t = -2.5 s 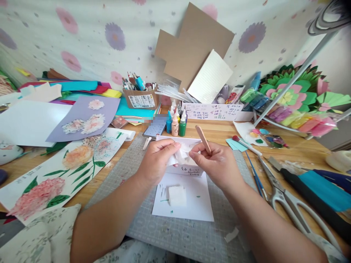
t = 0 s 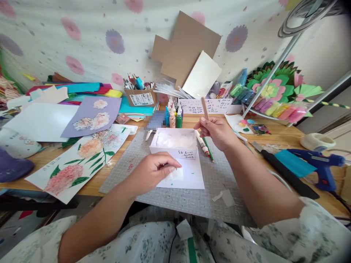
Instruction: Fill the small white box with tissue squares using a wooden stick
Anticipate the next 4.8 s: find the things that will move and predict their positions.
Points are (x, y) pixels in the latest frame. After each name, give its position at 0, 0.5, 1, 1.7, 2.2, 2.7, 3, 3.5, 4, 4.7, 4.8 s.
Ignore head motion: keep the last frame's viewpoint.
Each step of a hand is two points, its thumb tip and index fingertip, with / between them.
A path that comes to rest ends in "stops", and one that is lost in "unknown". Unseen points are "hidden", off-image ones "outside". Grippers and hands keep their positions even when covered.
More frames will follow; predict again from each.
wooden stick: (206, 113) (210, 127) (209, 128) (214, 130) stops
layered white tissue square: (175, 150) (184, 136) (179, 133) (180, 134) (180, 135) (180, 135) (180, 135) (180, 135) stops
left hand: (176, 167)/(181, 169) (183, 134)/(181, 131) (184, 138)/(184, 136) (182, 134)/(181, 139) (182, 135)/(182, 139) (183, 136)/(183, 138) (183, 136)/(183, 139) (183, 136)/(183, 138) (183, 137)/(184, 138) (184, 135)/(179, 134) (180, 133)/(175, 133)
right hand: (198, 117)/(195, 129) (193, 132)/(192, 134) (192, 133)/(192, 133) (196, 137)/(195, 131) (193, 137)/(192, 131) (194, 136)/(193, 132) (194, 136)/(193, 132) (194, 137)/(192, 132) stops

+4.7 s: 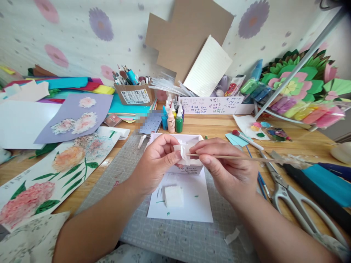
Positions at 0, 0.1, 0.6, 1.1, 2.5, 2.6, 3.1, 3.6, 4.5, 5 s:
wooden stick: (237, 158) (237, 157) (233, 158) (236, 142) (222, 134) (232, 139) (224, 140) (220, 143) (214, 138) (222, 149)
layered white tissue square: (184, 152) (184, 151) (181, 151) (184, 147) (172, 148) (176, 148) (182, 149) (178, 151) (172, 146) (176, 154)
left hand: (186, 151)/(179, 148) (180, 148)/(174, 146) (185, 156)/(180, 159) (183, 154)/(179, 156) (176, 148)/(172, 153) (177, 151)/(174, 155) (182, 151)/(177, 156) (178, 149)/(176, 153) (170, 141)/(165, 145) (180, 152)/(182, 155)
right hand: (199, 158)/(197, 158) (199, 158)/(198, 156) (194, 160)/(193, 158) (203, 143)/(199, 144) (198, 140)/(198, 142) (201, 143)/(200, 145) (197, 143)/(195, 147) (193, 146)/(192, 152) (192, 144)/(192, 150) (194, 152)/(187, 153)

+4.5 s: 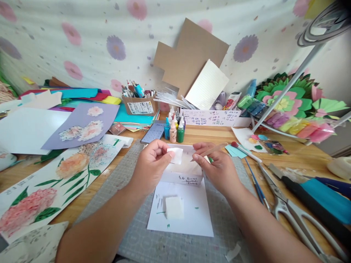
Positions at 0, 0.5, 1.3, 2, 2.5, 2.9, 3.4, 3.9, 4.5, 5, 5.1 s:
wooden stick: (214, 150) (221, 161) (233, 162) (231, 162) (229, 161) (223, 164) (225, 158) (224, 158) (226, 143) (223, 144) (222, 141)
layered white tissue square: (175, 156) (179, 163) (184, 167) (183, 169) (184, 165) (184, 162) (186, 165) (186, 164) (181, 153) hidden hidden
left hand: (173, 151)/(169, 154) (183, 162)/(184, 165) (185, 165)/(185, 168) (186, 166)/(186, 168) (187, 166)/(185, 163) (185, 164)/(183, 169) (187, 165)/(183, 169) (185, 164)/(182, 169) (168, 152)/(165, 154) (155, 148)/(158, 144) (147, 147)/(151, 144)
right hand: (194, 155)/(193, 160) (196, 163)/(190, 163) (208, 165)/(205, 163) (202, 166)/(198, 164) (202, 165)/(199, 165) (195, 167)/(190, 168) (201, 163)/(198, 165) (199, 161)/(196, 163) (207, 144)/(205, 148) (204, 144)/(202, 148) (208, 142)/(206, 147)

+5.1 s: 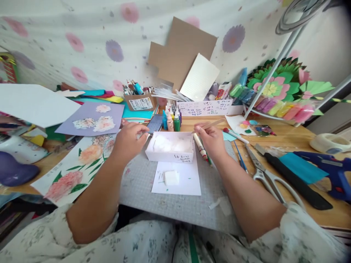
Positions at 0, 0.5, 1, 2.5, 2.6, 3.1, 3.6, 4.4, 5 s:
wooden stick: (207, 126) (209, 126) (208, 129) (193, 137) (193, 137) (195, 136) (197, 136) stops
layered white tissue square: hidden (173, 177) (174, 181) (175, 157) (175, 157) (173, 157) (176, 159) (171, 154) (170, 155)
left hand: (147, 135)/(150, 133) (171, 183)/(173, 182) (169, 180)/(173, 181) (172, 154)/(173, 158) (171, 155)/(173, 159) (170, 155)/(170, 148) (173, 165)/(175, 160) (171, 152)/(172, 153) (171, 152)/(171, 155)
right hand: (196, 127)/(195, 132) (196, 128)/(195, 131) (194, 130)/(194, 133) (180, 142)/(177, 148) (181, 142)/(177, 148) (182, 144)/(178, 148) (186, 140)/(183, 143) (186, 143)/(182, 144) (185, 145)/(180, 146)

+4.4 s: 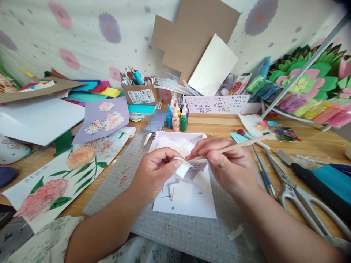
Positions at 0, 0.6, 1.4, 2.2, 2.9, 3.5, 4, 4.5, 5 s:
wooden stick: (229, 148) (229, 150) (232, 148) (231, 134) (228, 146) (228, 146) (226, 145) (228, 137) (227, 143)
layered white tissue square: (183, 167) (182, 168) (178, 157) (180, 147) (176, 161) (177, 161) (180, 153) (181, 150) (185, 153)
left hand: (181, 161)/(182, 163) (181, 162)/(180, 165) (168, 154)/(167, 160) (169, 147)/(166, 138) (181, 157)/(179, 163) (181, 158)/(179, 163) (180, 154)/(172, 158) (170, 150)/(169, 155) (181, 155)/(182, 138)
right hand: (207, 155)/(203, 157) (206, 157)/(200, 159) (204, 153)/(201, 156) (211, 136)/(209, 139) (207, 152)/(202, 156) (204, 154)/(202, 155) (203, 152)/(199, 156) (208, 141)/(204, 144) (210, 147)/(206, 150)

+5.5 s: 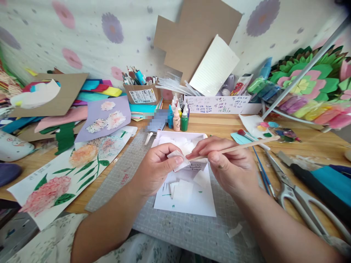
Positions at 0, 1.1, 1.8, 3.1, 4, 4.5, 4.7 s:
left hand: (185, 158)/(182, 162) (185, 157)/(183, 160) (186, 157)/(185, 155) (184, 157)/(179, 165) stops
right hand: (208, 156)/(203, 157) (203, 156)/(198, 158) (203, 155)/(202, 154) (201, 159)/(195, 160) (201, 160)/(196, 162) (202, 158)/(197, 159) (203, 158)/(198, 160)

